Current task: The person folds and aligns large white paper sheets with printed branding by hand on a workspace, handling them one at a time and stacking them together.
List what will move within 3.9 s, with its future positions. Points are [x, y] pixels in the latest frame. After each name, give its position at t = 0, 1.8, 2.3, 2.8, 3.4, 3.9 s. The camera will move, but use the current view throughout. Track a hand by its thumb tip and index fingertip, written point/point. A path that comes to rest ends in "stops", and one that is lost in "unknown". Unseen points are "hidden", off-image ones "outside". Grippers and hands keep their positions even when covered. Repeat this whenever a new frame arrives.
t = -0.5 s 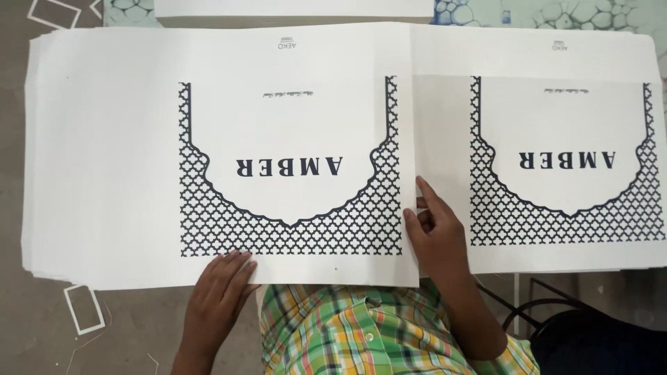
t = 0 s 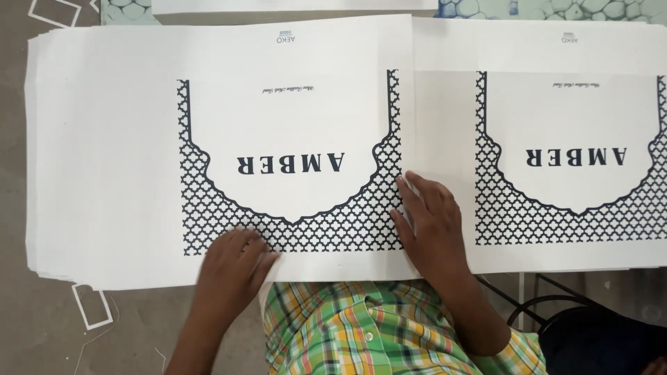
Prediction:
white AMBER printed sheet: hidden hidden hidden [520, 53] [549, 152] [525, 153]
left hand: [277, 261]/[266, 245] [397, 115]/[396, 108] [398, 114]/[396, 101] [401, 108]/[400, 98] [386, 123]/[391, 92] [391, 111]/[387, 71]

